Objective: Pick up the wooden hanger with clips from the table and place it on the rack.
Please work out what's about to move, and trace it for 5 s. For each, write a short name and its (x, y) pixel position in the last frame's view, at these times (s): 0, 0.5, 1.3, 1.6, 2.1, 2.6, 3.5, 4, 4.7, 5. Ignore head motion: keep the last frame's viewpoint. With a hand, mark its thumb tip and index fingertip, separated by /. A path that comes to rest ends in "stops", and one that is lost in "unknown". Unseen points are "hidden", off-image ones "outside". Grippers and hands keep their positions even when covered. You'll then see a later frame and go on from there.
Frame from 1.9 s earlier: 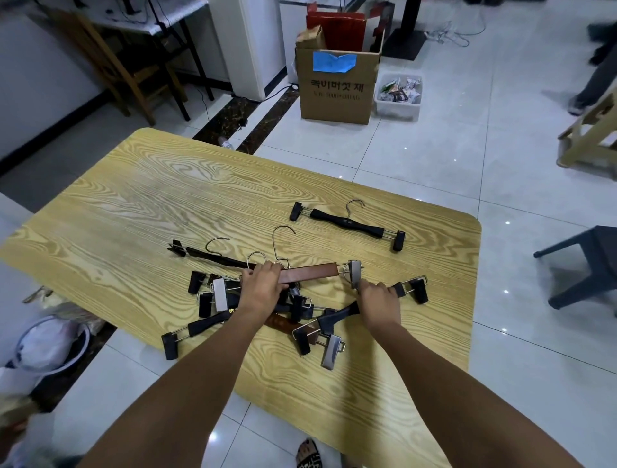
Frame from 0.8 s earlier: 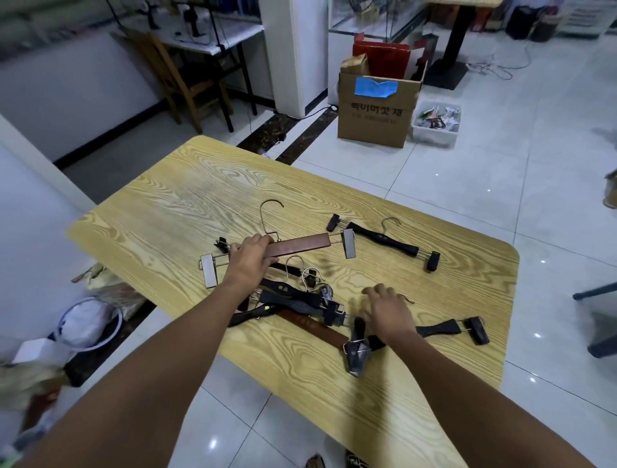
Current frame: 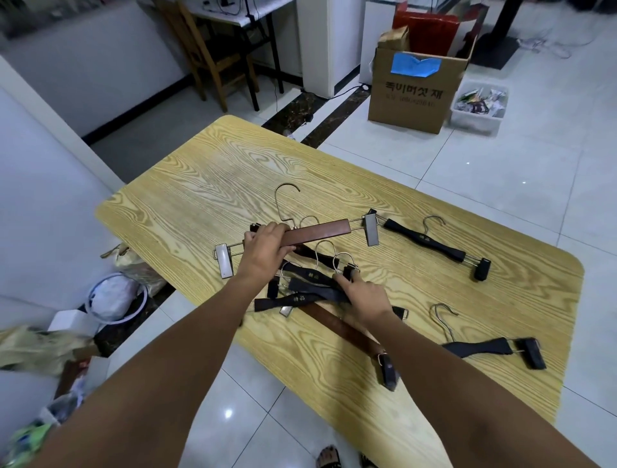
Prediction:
reddish wooden clip hanger: (297, 235) (294, 228) (329, 241) (334, 252) (353, 254) (340, 251) (313, 231) (308, 227) (298, 223) (256, 222)
dark wooden clip hanger: (335, 325) (335, 325) (335, 325) (335, 325) (335, 325) (335, 325) (335, 325) (336, 328) (331, 342) (307, 330)
black clip hanger: (461, 348) (461, 348) (464, 359) (466, 362) (490, 385) (476, 390) stops
slim black clip hanger: (310, 253) (323, 248) (339, 265) (339, 265) (339, 265) (339, 265) (342, 242) (329, 243) stops
bunch of black clip hangers: (316, 288) (325, 267) (339, 283) (339, 283) (339, 283) (339, 283) (333, 259) (322, 264) stops
left hand: (294, 242)/(287, 225) (291, 234)/(284, 219) (324, 247)/(317, 230) (330, 257)/(324, 241) (349, 260)/(344, 242) (335, 257)/(330, 240) (309, 238)/(304, 221) (304, 233)/(299, 216) (292, 229)/(289, 213) (250, 230)/(248, 211)
right hand: (347, 306)/(338, 274) (368, 279)/(357, 258) (398, 349)/(399, 345) (396, 375)/(399, 347) (434, 393)/(419, 375) (388, 339)/(381, 319) (392, 266)/(379, 243) (350, 340)/(349, 321) (325, 348)/(336, 331) (306, 356)/(315, 336)

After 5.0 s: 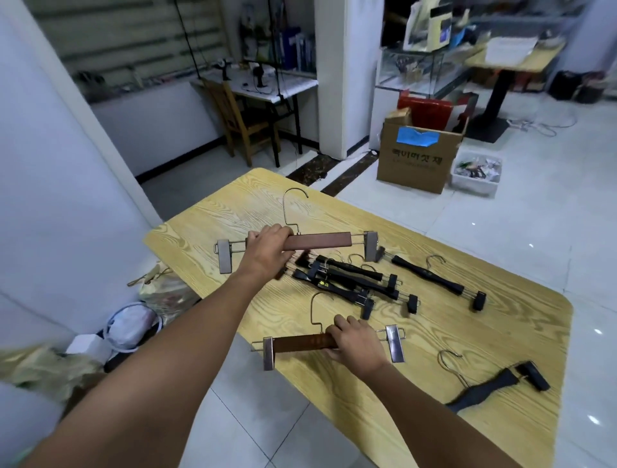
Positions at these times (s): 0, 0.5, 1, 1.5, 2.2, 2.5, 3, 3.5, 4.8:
reddish wooden clip hanger: (297, 241) (182, 254) outside hidden hidden hidden hidden hidden hidden
dark wooden clip hanger: (328, 341) (262, 337) (123, 464) outside hidden hidden hidden hidden hidden
left hand: (292, 247)/(291, 233) (178, 263)/(167, 248) outside unknown
right hand: (327, 361)/(335, 344) (264, 361)/(271, 340) outside/(133, 457) outside unknown

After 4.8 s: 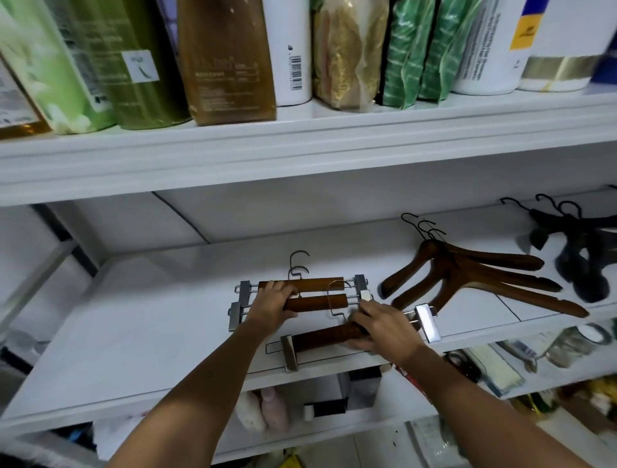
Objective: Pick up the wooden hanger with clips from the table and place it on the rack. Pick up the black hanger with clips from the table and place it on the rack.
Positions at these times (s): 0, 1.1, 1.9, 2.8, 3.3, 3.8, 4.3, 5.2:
reddish wooden clip hanger: (301, 304) (298, 304) (299, 295) (334, 295) hidden hidden hidden hidden
dark wooden clip hanger: (355, 331) (304, 324) (302, 314) hidden hidden hidden hidden hidden
left hand: (299, 310)/(297, 286) (291, 318)/(273, 289) (293, 298)/(276, 271) (589, 277)/(600, 245) outside unknown
right hand: (343, 341)/(350, 320) (303, 328)/(321, 281) (304, 312)/(320, 265) outside outside unknown

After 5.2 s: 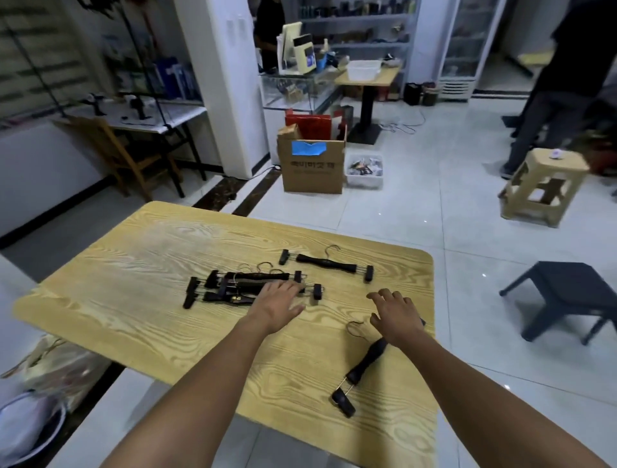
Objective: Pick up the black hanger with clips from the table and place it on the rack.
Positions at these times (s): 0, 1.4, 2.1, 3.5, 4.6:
black clip hanger: (371, 355) (350, 326) (350, 319) outside hidden
black clip hanger with gold logo: (327, 262) (325, 261) (328, 269) (64, 404) hidden
left hand: (304, 303)/(304, 281) (348, 329)/(346, 313) (351, 321)/(348, 309) outside unknown
right hand: (372, 312)/(368, 292) (347, 270)/(347, 260) (343, 268)/(335, 257) (41, 453)/(63, 404) unknown

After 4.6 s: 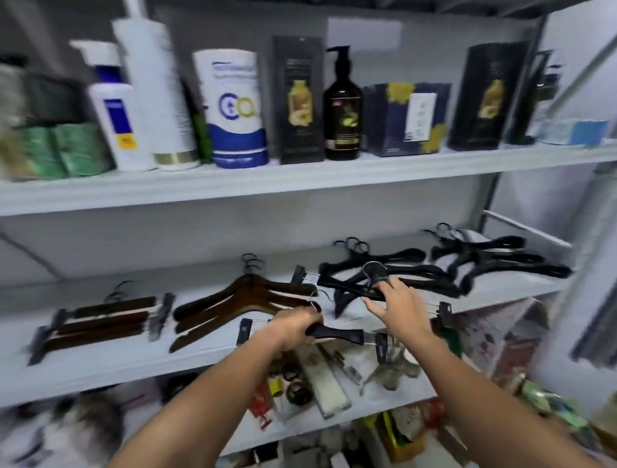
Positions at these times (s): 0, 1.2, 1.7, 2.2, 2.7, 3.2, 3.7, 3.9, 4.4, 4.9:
black clip hanger: (314, 330) outside outside outside (2, 320) outside outside outside outside outside
black clip hanger with gold logo: (368, 291) (109, 303) (100, 293) (108, 292) (111, 301) (73, 315) (29, 337) (35, 339) (31, 342) (31, 343)
left hand: (318, 333)/(324, 319) outside outside outside outside/(12, 312) outside outside outside stops
right hand: (366, 299)/(380, 290) (47, 310)/(77, 295) (48, 291)/(72, 282) (57, 292)/(75, 285) (52, 303)/(64, 297) (6, 311)/(30, 303) outside outside outside outside/(0, 309)

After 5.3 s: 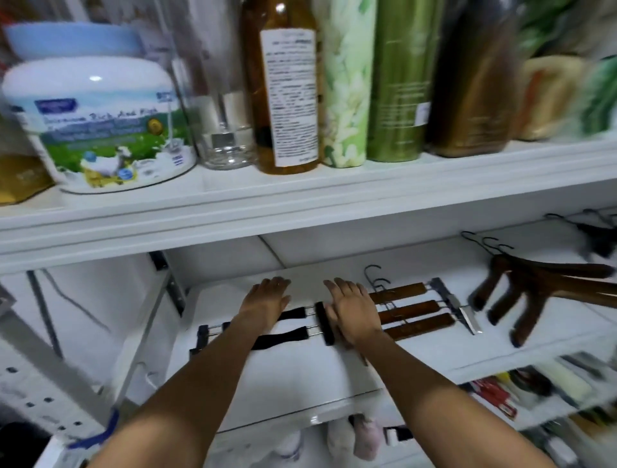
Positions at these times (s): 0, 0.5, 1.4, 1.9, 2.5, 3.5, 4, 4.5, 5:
left hand: (288, 292)/(289, 274) (524, 290)/(518, 268) unknown
right hand: (325, 299)/(326, 276) (579, 307)/(583, 285) unknown

